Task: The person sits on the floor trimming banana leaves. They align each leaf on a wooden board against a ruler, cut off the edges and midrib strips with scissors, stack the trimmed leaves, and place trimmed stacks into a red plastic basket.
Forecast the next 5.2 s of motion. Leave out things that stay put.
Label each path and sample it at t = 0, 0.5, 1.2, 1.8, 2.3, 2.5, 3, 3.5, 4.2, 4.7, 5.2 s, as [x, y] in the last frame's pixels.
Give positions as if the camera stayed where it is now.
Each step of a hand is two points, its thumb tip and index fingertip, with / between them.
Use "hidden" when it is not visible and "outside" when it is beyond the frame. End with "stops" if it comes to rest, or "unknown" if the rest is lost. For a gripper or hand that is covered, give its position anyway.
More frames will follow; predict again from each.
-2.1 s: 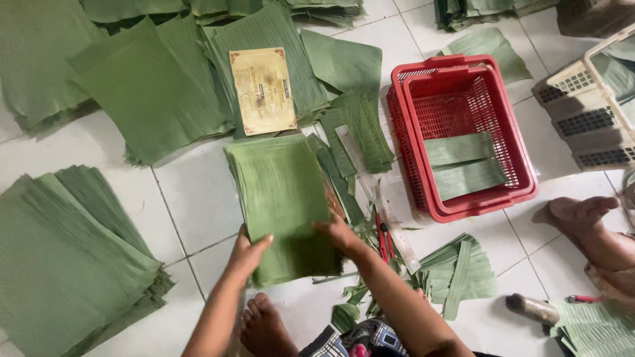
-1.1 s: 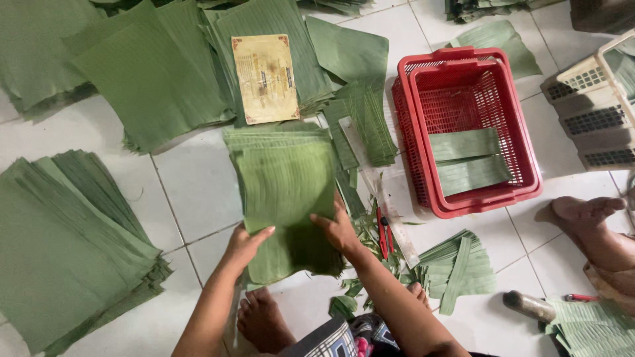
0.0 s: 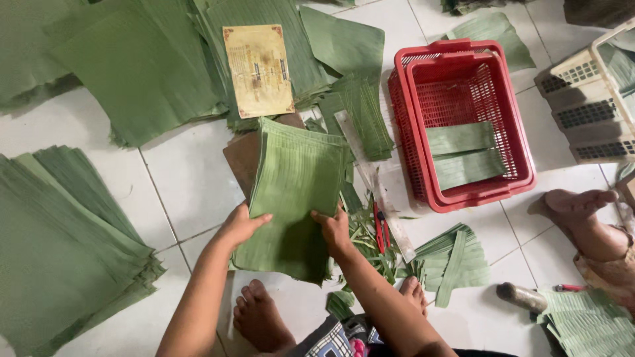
stack of green banana leaf sheets: [293, 200] [291, 181] [288, 180] [269, 191] [270, 190] [267, 189] stops
left hand: [273, 215]/[264, 203] [226, 211]/[247, 204] [248, 208]/[244, 202] [219, 212]/[216, 206] [223, 218]/[211, 205] [218, 216]/[204, 204] [217, 218]/[202, 209] [228, 258]/[223, 248] [226, 263]/[224, 255] [222, 255]/[220, 251] [226, 264]/[216, 256]
right hand: [312, 209]/[315, 195] [300, 204]/[304, 197] [335, 204]/[338, 197] [360, 196]/[341, 190] [331, 195]/[344, 187] [328, 195]/[341, 187] [306, 205]/[307, 188] [263, 252]/[248, 213] [263, 243]/[252, 203] [255, 250]/[248, 209] [254, 245]/[246, 208]

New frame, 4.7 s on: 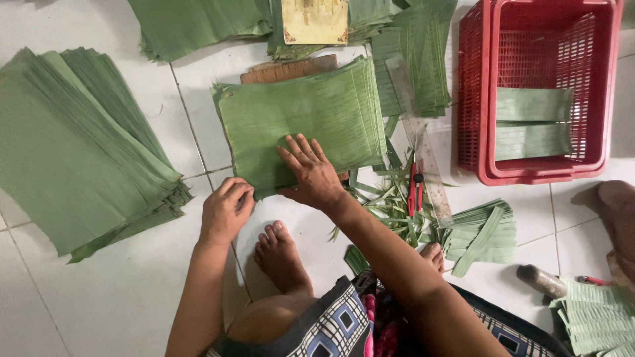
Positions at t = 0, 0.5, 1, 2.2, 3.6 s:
yellow printed template card: [315, 6] [315, 6] [315, 6] [315, 6] outside
left hand: [251, 192]/[249, 189] [253, 201]/[245, 192] [249, 192]/[248, 186] [246, 171]/[245, 171] [247, 144]/[243, 145]
right hand: [284, 193]/[281, 149] [282, 187]/[279, 148] [280, 185]/[279, 147] [303, 166]/[284, 139] outside

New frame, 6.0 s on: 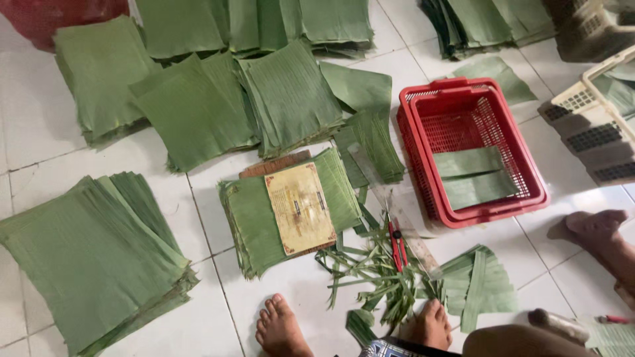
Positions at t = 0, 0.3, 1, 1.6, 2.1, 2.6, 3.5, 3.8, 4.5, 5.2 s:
red-handled knife: [392, 233] [392, 233] [392, 233] [392, 233] [392, 233] [392, 233] [392, 233] [391, 220] [393, 228] [357, 193]
left hand: [280, 295]/[267, 296] [281, 300]/[266, 303] [258, 227]/[242, 229] [249, 228]/[245, 229] [255, 224]/[219, 207] [270, 228]/[251, 215] [261, 226]/[240, 203] [306, 241]/[297, 199] [307, 239]/[291, 198] [308, 239]/[290, 198]

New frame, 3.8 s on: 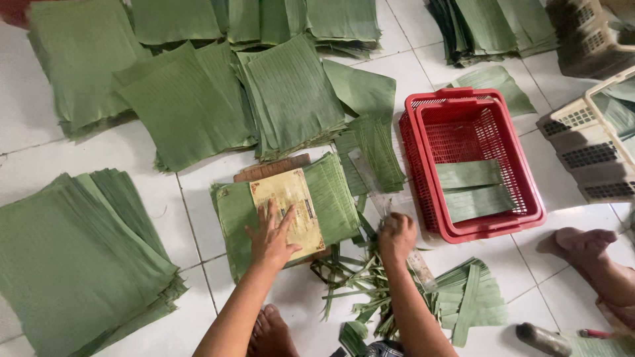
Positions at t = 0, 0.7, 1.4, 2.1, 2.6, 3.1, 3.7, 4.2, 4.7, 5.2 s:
red-handled knife: [389, 230] [390, 237] [355, 201] [354, 201] [382, 193] [324, 201] [314, 194] [308, 189] [315, 205] [330, 244]
right hand: [390, 222]/[393, 214] [390, 253]/[402, 245] [342, 209]/[350, 210] [342, 209]/[349, 212] [373, 208]/[381, 201] [318, 214]/[326, 210] [309, 206]/[320, 204] [307, 200]/[316, 196] [313, 217]/[322, 215] [326, 259]/[335, 253]

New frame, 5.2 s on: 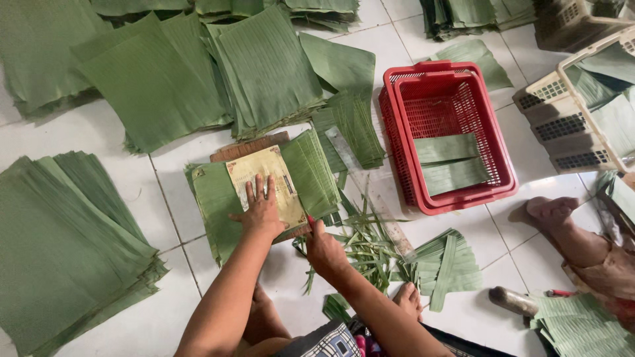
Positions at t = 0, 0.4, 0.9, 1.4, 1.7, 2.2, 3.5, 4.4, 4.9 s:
red-handled knife: [312, 221] [319, 240] [324, 229] [290, 168] [287, 163] [304, 206] [289, 165] [315, 231] [302, 186]
right hand: [308, 236]/[317, 230] [316, 255]/[322, 247] [318, 246]/[324, 234] [289, 182]/[299, 179] [284, 174]/[294, 171] [302, 220]/[312, 217] [289, 178]/[300, 174] [316, 247]/[325, 243] [301, 203]/[313, 200]

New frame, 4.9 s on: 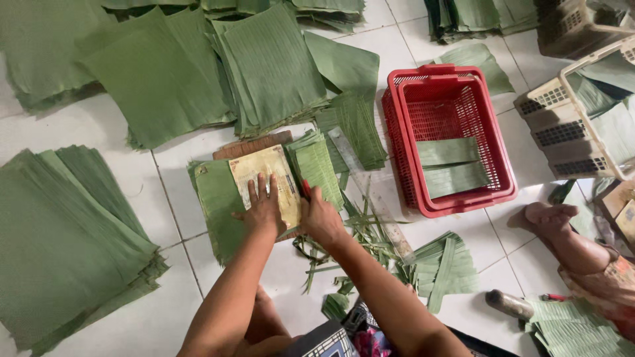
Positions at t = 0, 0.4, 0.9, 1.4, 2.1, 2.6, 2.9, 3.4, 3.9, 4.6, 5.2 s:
red-handled knife: [305, 185] [291, 163] [308, 212] [316, 218] [301, 191] [323, 268] [327, 262] stops
bunch of banana leaf strips: [315, 174] [315, 174] [315, 174] [315, 174] [315, 174] [315, 174] [329, 175] [320, 173] [320, 170] [318, 165] [313, 161]
right hand: [302, 203]/[314, 200] [290, 173]/[301, 168] [306, 226]/[317, 222] [315, 233]/[324, 228] [301, 203]/[309, 201] [326, 253]/[340, 261] [347, 171]/[362, 166] [313, 176]/[332, 161] [312, 173]/[324, 157] [311, 180]/[331, 150] [307, 181]/[326, 154]

